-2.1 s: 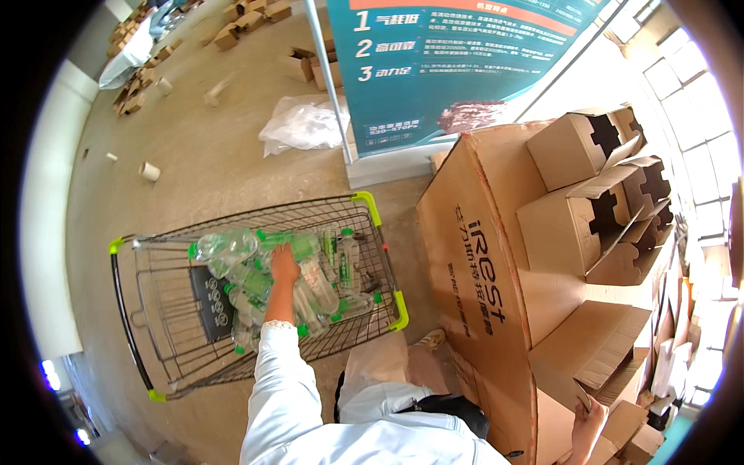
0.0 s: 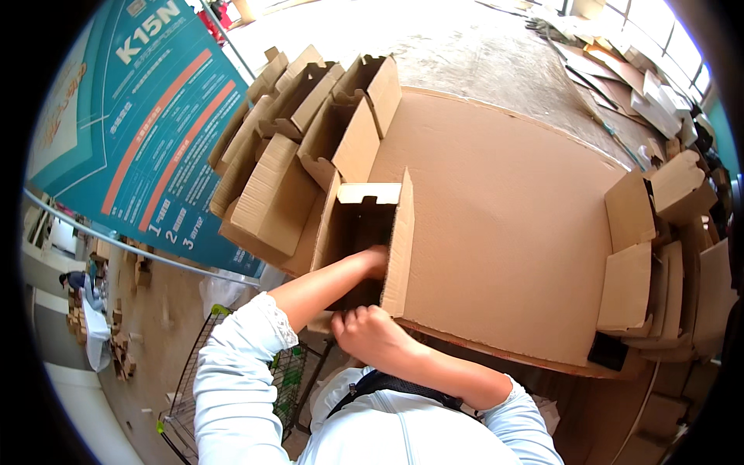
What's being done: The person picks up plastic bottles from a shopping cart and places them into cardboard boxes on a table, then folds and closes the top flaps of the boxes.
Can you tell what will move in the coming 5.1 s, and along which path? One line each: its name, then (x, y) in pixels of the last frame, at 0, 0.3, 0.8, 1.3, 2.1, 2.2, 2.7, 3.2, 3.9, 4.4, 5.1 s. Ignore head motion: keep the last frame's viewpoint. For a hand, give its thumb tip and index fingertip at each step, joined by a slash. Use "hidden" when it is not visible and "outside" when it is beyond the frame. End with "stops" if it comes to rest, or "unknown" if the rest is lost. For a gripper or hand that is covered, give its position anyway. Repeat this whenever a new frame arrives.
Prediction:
clear plastic bottle with green label: (259, 372) (259, 372) (259, 372) (275, 373) (219, 371) (203, 358) (289, 292) (362, 259) (381, 256) (395, 254) (395, 254)
left hand: (398, 271)/(403, 261) (393, 268)/(400, 263) (221, 347)/(225, 347) (279, 388)/(280, 382) (228, 386)/(222, 384) (207, 370)/(210, 368) (265, 295)/(303, 266) (386, 254)/(365, 228) (406, 270)/(412, 262) (361, 270)/(370, 254) (344, 334)/(364, 319)
right hand: (357, 331)/(351, 318) (365, 328)/(351, 309) (384, 310)/(366, 301) (402, 308)/(391, 298) (376, 316)/(364, 302) (370, 318)/(361, 304) (361, 320)/(349, 303) (360, 325)/(346, 314) (366, 326)/(349, 314) (361, 320)/(352, 293) (394, 213)/(396, 216)

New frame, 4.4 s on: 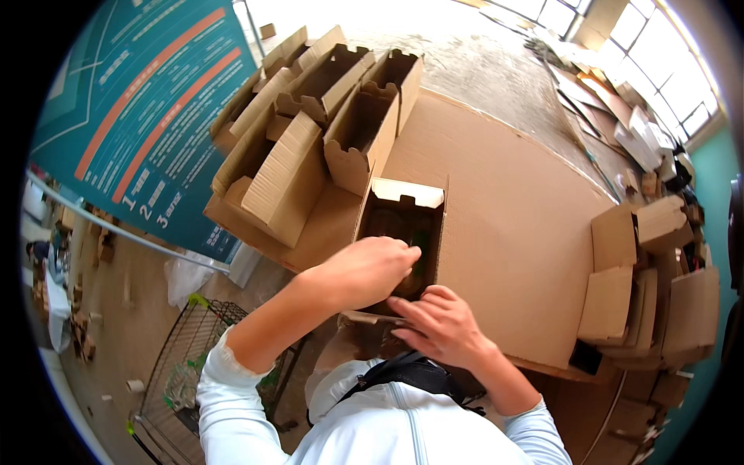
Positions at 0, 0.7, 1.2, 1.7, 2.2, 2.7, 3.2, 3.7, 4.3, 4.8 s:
wide brown cardboard box: (401, 250) (405, 252) (410, 255) (403, 254) (400, 251) (422, 252) (420, 250) (441, 220) (482, 135) (483, 128)
left hand: (393, 274)/(402, 257) (371, 339)/(393, 323) (373, 332)/(386, 298) (355, 321)/(356, 301) (398, 319)/(393, 284) (379, 285)/(389, 242) (384, 295)/(377, 228) (399, 245)/(412, 185) (453, 139)/(460, 98) (450, 130)/(443, 98)
right hand: (400, 326)/(395, 298) (420, 217)/(420, 221) (425, 216)/(417, 213) (389, 204)/(382, 183) (396, 193)/(409, 184) (468, 206)/(476, 223) (479, 236)/(486, 217) (500, 226)/(505, 209) (528, 135)/(529, 128) (528, 125)/(529, 117)

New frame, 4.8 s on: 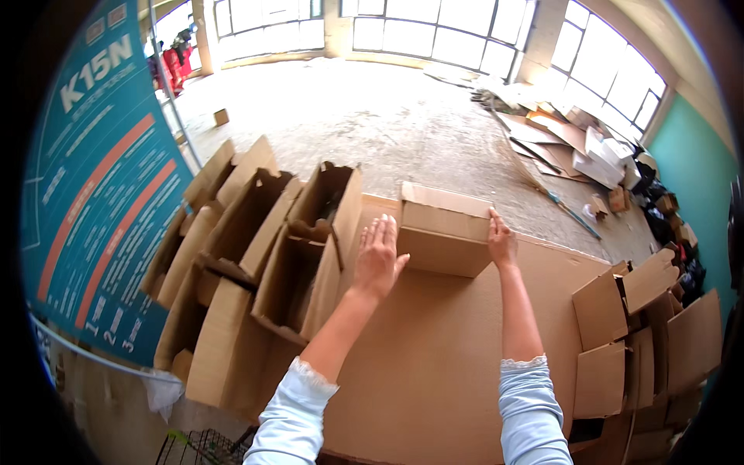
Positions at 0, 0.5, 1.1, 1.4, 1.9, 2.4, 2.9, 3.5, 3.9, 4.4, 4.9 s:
narrow brown cardboard box: (295, 280) (303, 281) (319, 282) (355, 323) (388, 428) (389, 425) (385, 420) (386, 418) (397, 397) (438, 293) (438, 277)
left hand: (405, 257)/(392, 220) (314, 332)/(293, 312) (317, 340)/(310, 343) (319, 384)/(314, 379) (326, 455)/(322, 449) (347, 453)/(335, 441) (345, 421)/(332, 385) (347, 438)/(342, 409) (354, 416)/(358, 385) (403, 309)/(413, 270) (407, 293)/(413, 254)
right hand: (495, 219)/(495, 208) (363, 236)/(377, 215) (356, 248)/(354, 248) (410, 301)/(409, 300) (455, 443)/(457, 443) (416, 459)/(435, 433) (425, 429)/(455, 401) (424, 432)/(435, 411) (434, 414)/(449, 390) (476, 295)/(481, 276) (479, 280)/(482, 260)

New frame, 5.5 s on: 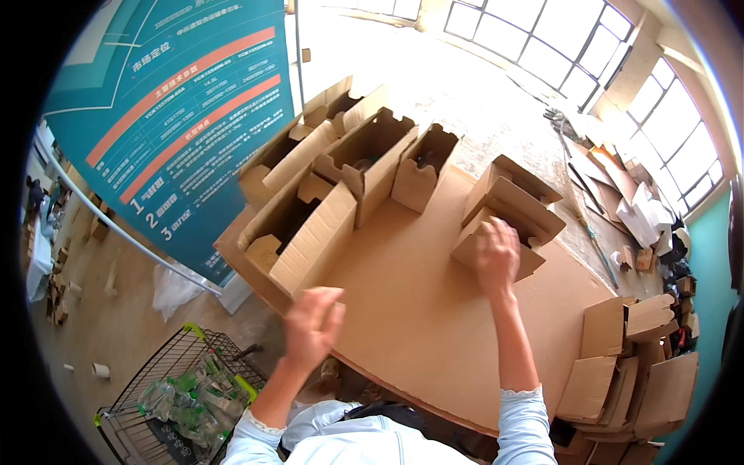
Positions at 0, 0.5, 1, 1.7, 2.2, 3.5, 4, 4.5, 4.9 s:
cardboard box with ribbed flaps: (299, 236) (298, 234) (305, 241) (410, 325) (434, 348) (436, 348) (476, 324) (563, 311) (574, 263)
left hand: (338, 307)/(337, 291) (301, 295)/(254, 246) (294, 310)/(264, 247) (340, 361)/(371, 296) (376, 354)/(394, 298) (367, 365)/(396, 319) (412, 339)/(444, 295) (519, 316)/(549, 283) (537, 254)/(559, 231)
right hand: (481, 244)/(485, 225) (353, 205)/(366, 194) (353, 227)/(368, 213) (450, 357)/(468, 347) (472, 374)/(496, 363) (436, 390)/(482, 345) (471, 368)/(516, 332) (555, 344)/(585, 319) (573, 293)/(595, 269)

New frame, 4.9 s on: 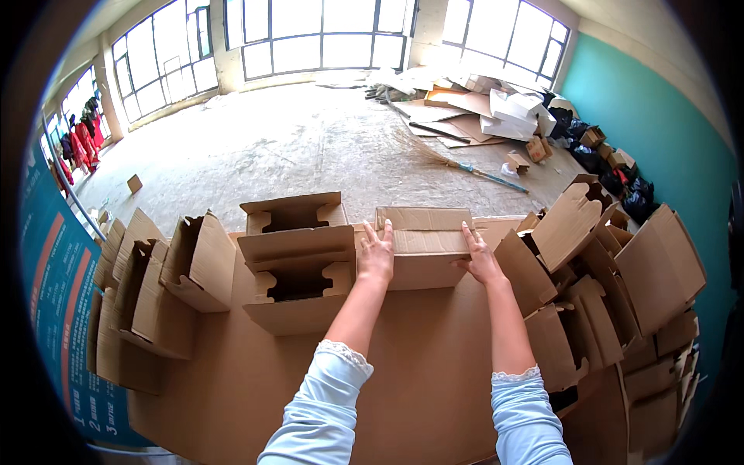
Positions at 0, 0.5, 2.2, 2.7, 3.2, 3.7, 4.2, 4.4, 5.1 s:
cardboard box with ribbed flaps: (423, 244) (419, 235) stops
narrow brown cardboard box: (200, 263) (200, 263) (191, 310) (210, 450) (202, 457) (192, 457) (204, 459) (207, 457) (218, 455)
left hand: (377, 262)/(385, 220) (386, 255)/(390, 228) (216, 328)/(210, 332) outside outside (206, 464)/(166, 444) outside/(206, 459) outside/(205, 455) outside/(192, 441)
right hand: (455, 266)/(464, 223) (455, 252)/(462, 214) outside/(339, 454) (300, 451)/(294, 415) (270, 453)/(255, 428) (256, 434)/(229, 401) (256, 438)/(245, 428) (258, 430)/(247, 424) (257, 421)/(243, 403)

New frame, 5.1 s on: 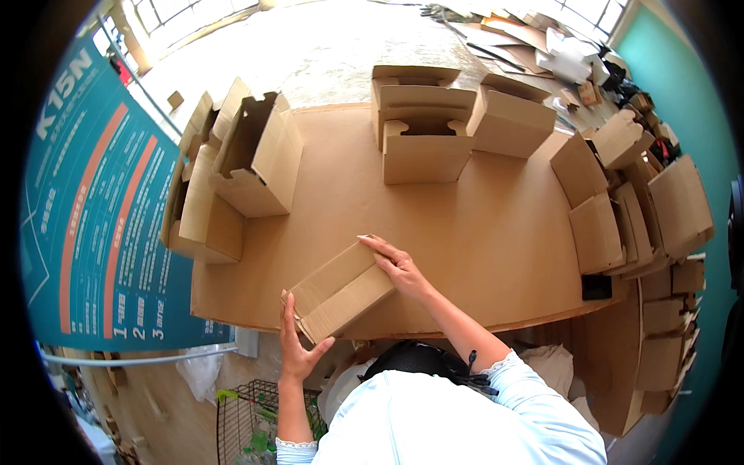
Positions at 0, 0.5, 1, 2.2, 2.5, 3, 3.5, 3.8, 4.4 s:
narrow brown cardboard box: (342, 291) (453, 252) (510, 174) (501, 160) stops
wide brown cardboard box: (258, 156) (258, 156) (258, 156) (258, 156) (260, 155) (266, 155) (305, 206) (320, 268) (323, 274)
left hand: (332, 336)/(291, 296) (426, 291)/(409, 237) (485, 188)/(486, 155) (382, 211)/(374, 202) (267, 192)/(252, 178) (278, 167)/(272, 170) (279, 257)/(280, 254) (287, 332)/(293, 325) (291, 344)/(255, 323)
right hand: (374, 258)/(362, 239) (490, 238)/(485, 221) (538, 175)/(537, 160) (520, 148)/(524, 137) (521, 154)/(527, 142) (494, 235)/(499, 212) (416, 252)/(420, 223) (412, 247)/(411, 219) (375, 276)/(371, 232)

